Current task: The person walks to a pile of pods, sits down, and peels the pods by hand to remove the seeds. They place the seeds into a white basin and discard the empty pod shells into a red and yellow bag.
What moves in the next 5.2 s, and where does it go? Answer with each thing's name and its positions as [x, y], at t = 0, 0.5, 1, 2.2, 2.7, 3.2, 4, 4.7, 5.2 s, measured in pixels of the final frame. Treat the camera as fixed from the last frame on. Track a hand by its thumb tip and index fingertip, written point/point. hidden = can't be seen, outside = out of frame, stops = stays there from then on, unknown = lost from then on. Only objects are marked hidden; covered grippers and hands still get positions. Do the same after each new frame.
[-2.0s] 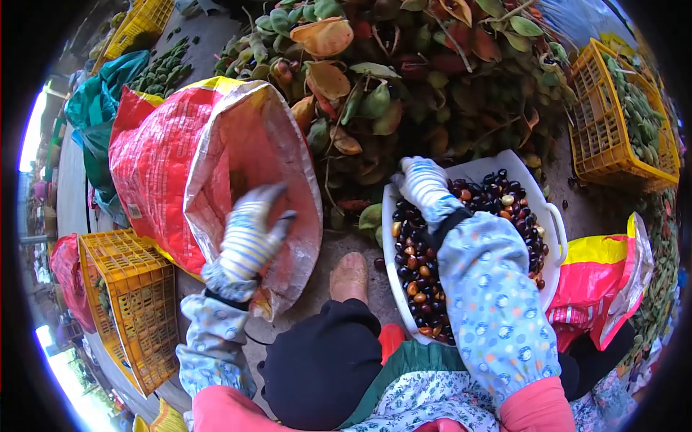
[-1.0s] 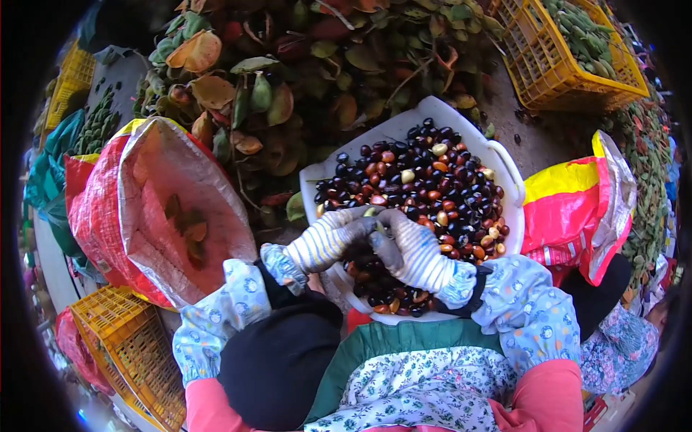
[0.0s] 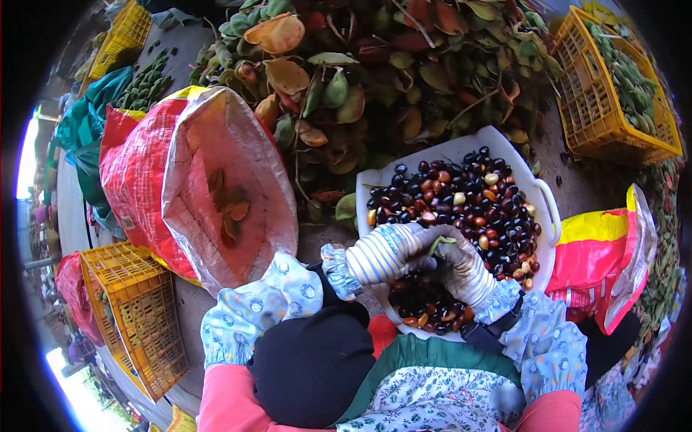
yellow pod cluster on a long curled stem: hidden hidden hidden [448, 204] [438, 245] [442, 252] [435, 239] [321, 168] [247, 242]
left hand: [430, 262]/[451, 228] [426, 278]/[443, 244] [251, 190]/[230, 166] [422, 202]/[433, 186] [447, 254]/[452, 215] [441, 281]/[448, 251] [415, 263]/[432, 232] [274, 180]/[315, 161] [237, 251]/[247, 231]
right hand: [439, 250]/[429, 235] [437, 266]/[430, 244] [440, 95]/[455, 63] [489, 234]/[466, 232] [466, 264]/[448, 243] [460, 252]/[454, 212] [485, 246]/[474, 226] [423, 205]/[416, 173] [471, 210]/[465, 192]

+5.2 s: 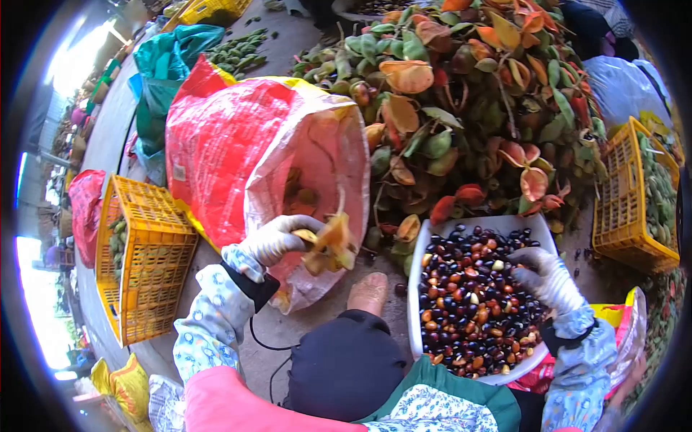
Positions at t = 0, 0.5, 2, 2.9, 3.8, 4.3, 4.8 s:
yellow pod cluster on a long curled stem: [328, 244] [361, 230] [500, 240] [496, 243] hidden hidden hidden
cluster of open pink pods: [526, 171] [526, 171] [526, 171] [526, 171] [526, 171] [526, 168] [483, 223]
left hand: [318, 248]/[330, 235] [336, 200]/[358, 207] [485, 286]/[493, 255] [478, 266]/[493, 255] [270, 190]/[268, 186] [309, 195]/[308, 190] [478, 250]/[475, 238]
right hand: [518, 275]/[516, 260] [456, 275]/[461, 205] [523, 256]/[511, 256] [510, 282]/[512, 264] outside [527, 187]/[550, 163] [506, 270]/[506, 254]

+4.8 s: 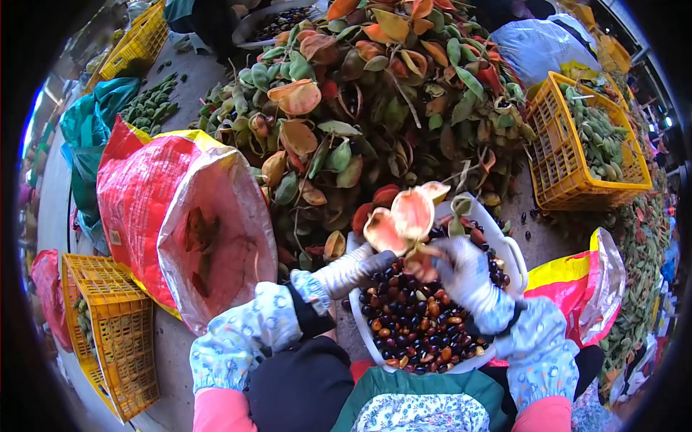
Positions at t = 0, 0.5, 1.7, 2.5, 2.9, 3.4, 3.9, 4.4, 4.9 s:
cluster of open pink pods: [404, 221] [354, 234] [381, 247] [200, 231] hidden hidden hidden hidden hidden
green pod cluster on a twig: [458, 216] [434, 237] [434, 237] [438, 239] [414, 281] [410, 282] [427, 284] [437, 299] [429, 316]
left hand: [394, 255]/[397, 240] [310, 220]/[354, 216] [355, 220]/[391, 212] [207, 247]/[190, 224] [361, 268]/[366, 230] [411, 277]/[407, 261] [427, 304]/[420, 249] [429, 314]/[434, 272] [412, 298]/[415, 299]
right hand: [438, 263]/[432, 248] [446, 282]/[443, 270] [426, 296]/[414, 282] [443, 271]/[446, 243] [446, 289]/[423, 288] [411, 310]/[412, 285] [432, 290]/[418, 289] [444, 325]/[424, 302] [425, 305]/[419, 281]

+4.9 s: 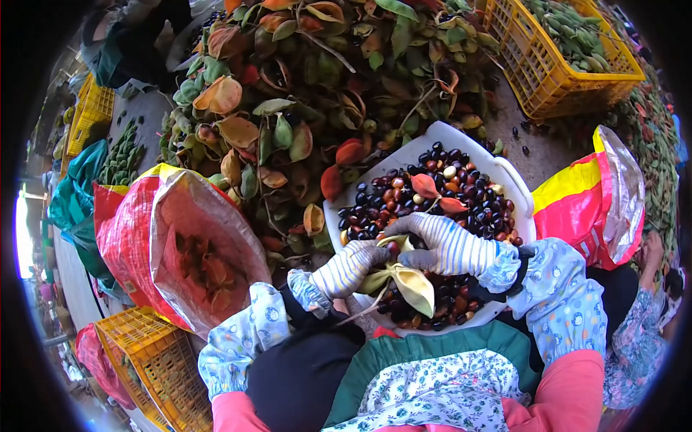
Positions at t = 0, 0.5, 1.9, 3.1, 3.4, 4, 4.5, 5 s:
green pod cluster on a twig: [400, 275] [392, 248] [208, 254] [195, 252] [195, 252] [195, 252] [195, 252] hidden
pair of small red pods: [437, 194] [437, 194] [412, 192] [374, 236] [381, 251] [406, 321] [379, 308] hidden
left hand: [389, 255]/[396, 255] [383, 250]/[394, 217] [220, 261]/[214, 243] [382, 249]/[385, 227] [377, 268]/[389, 222] [395, 281]/[400, 283] [374, 271]/[373, 276] [238, 231]/[236, 221]
right hand: [404, 260]/[390, 235] [432, 230]/[417, 215] [435, 201]/[425, 177] [392, 265]/[378, 231] [393, 256]/[388, 244] [398, 306]/[382, 261] [419, 250]/[405, 234] [355, 171]/[348, 154]

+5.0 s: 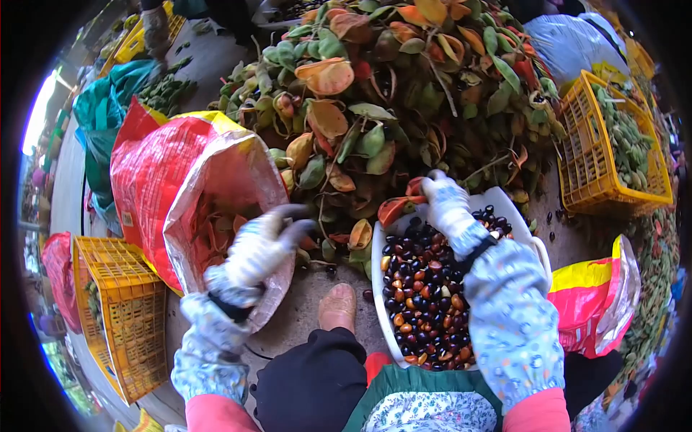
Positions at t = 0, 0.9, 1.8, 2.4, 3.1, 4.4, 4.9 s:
pair of dark red pods: [403, 201] [259, 227] hidden hidden hidden hidden hidden
small orange-yellow pod: [360, 234] [360, 234] [398, 260] hidden hidden hidden hidden
split yellow-green pod: [434, 143] hidden hidden hidden [375, 162] [425, 274] [349, 270]
left hand: [310, 225]/[303, 211] [258, 249]/[261, 226] [396, 285]/[395, 243] [251, 226]/[222, 194] [378, 211]/[349, 173] [437, 290]/[450, 272] [347, 271]/[372, 253]
right hand: [423, 206]/[422, 188] [376, 261]/[362, 233] [390, 276]/[389, 251] [376, 159]/[394, 151] [382, 165]/[379, 154] [430, 250]/[432, 250] [490, 354]/[468, 326]

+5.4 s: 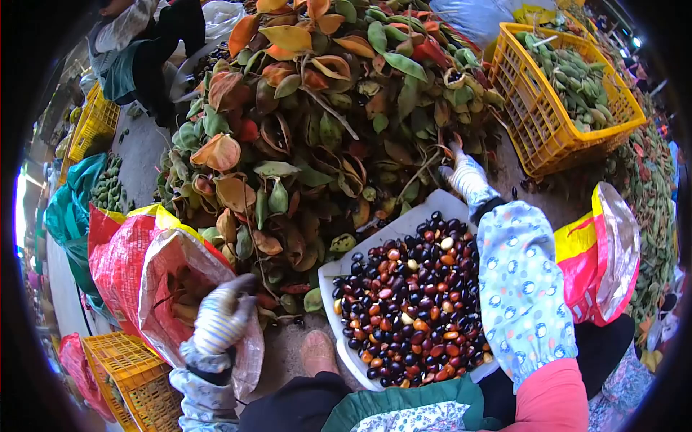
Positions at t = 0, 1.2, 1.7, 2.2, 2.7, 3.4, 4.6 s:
pair of orange-brown pods: [450, 146] [413, 299] [397, 308] [390, 321] [386, 343] [397, 350] [392, 367]
left hand: [250, 301]/[250, 280] [411, 338]/[407, 302] [395, 308]/[396, 300] [386, 294]/[398, 292] [396, 333]/[394, 326] [411, 346]/[405, 336] [341, 377]/[360, 369]
right hand: [443, 171]/[454, 146] [424, 318]/[405, 306] [422, 313]/[433, 257] [406, 313]/[409, 283] [390, 340]/[401, 306] [428, 319]/[427, 305] unknown

